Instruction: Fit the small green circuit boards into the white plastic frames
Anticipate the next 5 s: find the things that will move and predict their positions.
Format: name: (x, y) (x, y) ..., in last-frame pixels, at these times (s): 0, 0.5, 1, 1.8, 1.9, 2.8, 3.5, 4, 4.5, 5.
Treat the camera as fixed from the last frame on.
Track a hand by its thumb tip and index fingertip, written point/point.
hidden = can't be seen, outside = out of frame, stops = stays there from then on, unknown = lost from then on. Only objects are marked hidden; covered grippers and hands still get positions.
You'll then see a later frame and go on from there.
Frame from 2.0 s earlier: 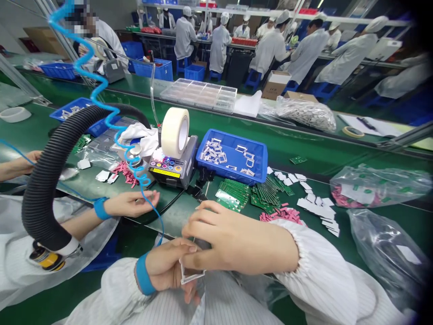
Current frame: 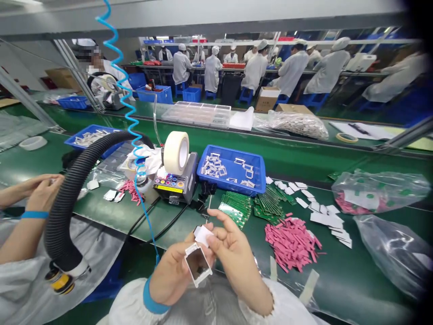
white plastic frame with dark screen: (198, 265) (187, 260) (176, 251) (195, 239) (196, 237) (206, 241) (202, 242) (200, 242) (193, 242) (181, 237)
small white backing sheet: (204, 236) (192, 233) (186, 231) (206, 237) (199, 238) (205, 238) (201, 240) (200, 241) (193, 241) (181, 236)
pink rubber strip: hidden hidden hidden hidden hidden hidden hidden (246, 232) (205, 244) (187, 243)
left hand: (186, 263)/(206, 255) (179, 258)/(195, 253) (167, 246)/(185, 240) (189, 237)/(203, 225) (190, 238)/(201, 226) (201, 235)/(209, 230) (194, 237)/(204, 231) (193, 235)/(205, 232) (185, 239)/(199, 231) (175, 236)/(184, 225)
right hand: (204, 233)/(203, 213) (194, 236)/(185, 231) (204, 256)/(205, 260) (211, 246)/(204, 238) (208, 248)/(199, 239) (267, 226)/(271, 231) (270, 223)/(268, 230) (251, 230)/(249, 236) (215, 240)/(204, 246) (192, 249)/(186, 240)

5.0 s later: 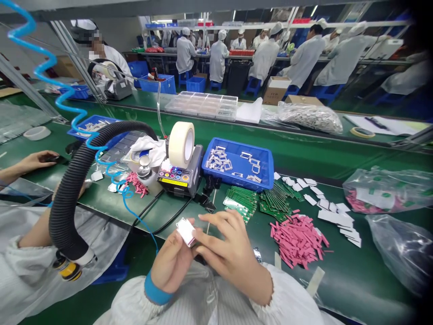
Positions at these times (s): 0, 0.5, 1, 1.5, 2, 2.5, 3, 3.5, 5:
white plastic frame with dark screen: (187, 232) (189, 241) (140, 255) (100, 259) (178, 233) (192, 234) (190, 235) (190, 242) hidden
small green circuit board: hidden hidden hidden hidden (236, 211) (236, 211) (236, 211) (236, 211) (197, 235)
left hand: (181, 230)/(190, 220) (180, 250)/(188, 236) (135, 255)/(139, 242) (95, 264)/(99, 249) (178, 232)/(183, 218) (191, 235)/(192, 222) (188, 233)/(192, 222) (189, 236)/(194, 228) (195, 239)/(201, 223)
right hand: (198, 245)/(192, 236) (191, 245)/(189, 242) (170, 219)/(171, 215) (180, 188)/(181, 195) (177, 254)/(181, 261) (197, 230)/(197, 236) (196, 226)/(197, 235) (192, 256)/(184, 230) (210, 256)/(201, 258)

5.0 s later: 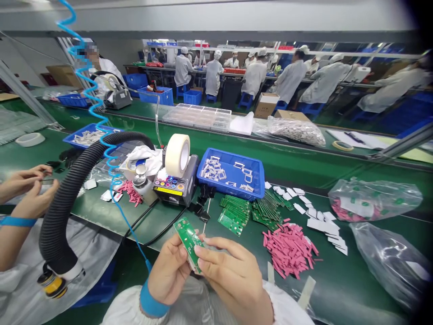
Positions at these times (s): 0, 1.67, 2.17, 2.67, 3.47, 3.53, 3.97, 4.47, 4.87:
bunch of white plastic frames: hidden (216, 170) (216, 170) (217, 171) (226, 223) (224, 232) (266, 248) stops
right hand: (203, 263)/(194, 265) (264, 184)/(261, 185) (223, 176)/(225, 171) (219, 177)/(219, 173) (226, 222)/(225, 217) (225, 233)/(222, 226) (240, 236)/(237, 221) (259, 205)/(275, 191) (271, 203)/(275, 194)

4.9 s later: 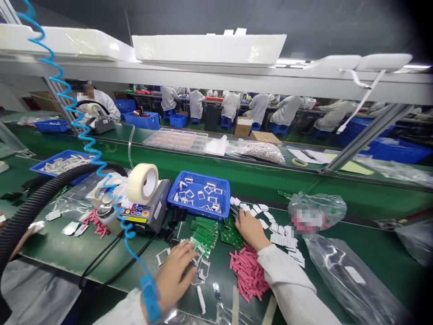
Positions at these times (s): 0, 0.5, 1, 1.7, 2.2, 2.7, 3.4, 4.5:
stack of dark green circuit boards: (235, 223) (236, 223) (236, 223) (236, 226) (222, 244) (211, 244) (213, 245) (210, 250)
pile of flat green circuit boards: (204, 235) (204, 235) (204, 236) (210, 237) (225, 226) (234, 229) (242, 224) (242, 224)
left hand: (195, 269)/(199, 254) (193, 290)/(201, 274) (197, 252)/(197, 243) (203, 251)/(210, 232) (211, 236)/(214, 223) (211, 233)/(212, 224) (209, 260)/(216, 229) (199, 261)/(214, 236)
right hand: (237, 220)/(241, 211) (239, 218)/(242, 212) (241, 218)/(244, 213) (238, 229)/(238, 221) (225, 253)/(221, 239) (206, 259)/(205, 243) (217, 248)/(214, 233) (211, 231)/(211, 223)

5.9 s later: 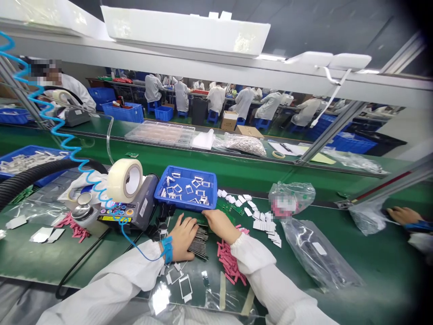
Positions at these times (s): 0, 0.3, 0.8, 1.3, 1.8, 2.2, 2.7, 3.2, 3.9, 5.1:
stack of dark green circuit boards: (199, 242) (199, 243) (200, 247) (201, 243) (202, 237) (203, 228) (204, 226) (198, 221) stops
pile of flat green circuit boards: (228, 211) (228, 211) (228, 211) (228, 211) (228, 211) (228, 211) (223, 220) (218, 221) (219, 214) (203, 242)
left hand: (195, 255)/(200, 228) (193, 257)/(198, 229) (193, 260)/(200, 231) (196, 258)/(200, 229) (197, 248)/(203, 216) (196, 237)/(203, 210) (195, 232)/(205, 213) (194, 232)/(202, 213) (194, 233)/(203, 215) (186, 230)/(196, 212)

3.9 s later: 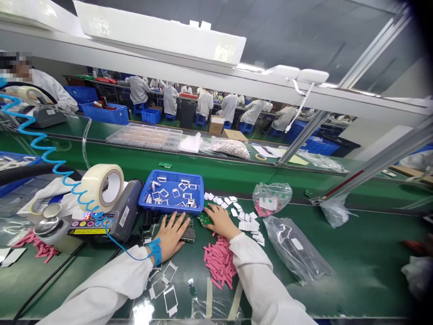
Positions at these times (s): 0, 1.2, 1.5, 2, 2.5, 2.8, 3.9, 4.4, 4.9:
pile of flat green circuit boards: (206, 218) (189, 249) (178, 262) (176, 268) (188, 261) stops
pile of white backing sheets: (246, 219) (246, 219) (246, 219) (246, 219) (246, 219) (245, 214) (235, 210) (216, 209) (214, 210)
left hand: (180, 240)/(190, 219) (172, 236)/(182, 217) (171, 236)/(180, 218) (166, 237)/(180, 219) (168, 237)/(181, 222) (167, 238)/(179, 225) (176, 283)/(186, 254) (171, 275)/(183, 253) (170, 277)/(183, 254)
right hand: (204, 225)/(204, 208) (191, 252)/(183, 249) (186, 263)/(178, 244) (195, 265)/(184, 249) (214, 218)/(217, 216) (225, 211)/(228, 208) (237, 214)/(245, 206) (219, 210)/(220, 200) (218, 207)/(219, 201)

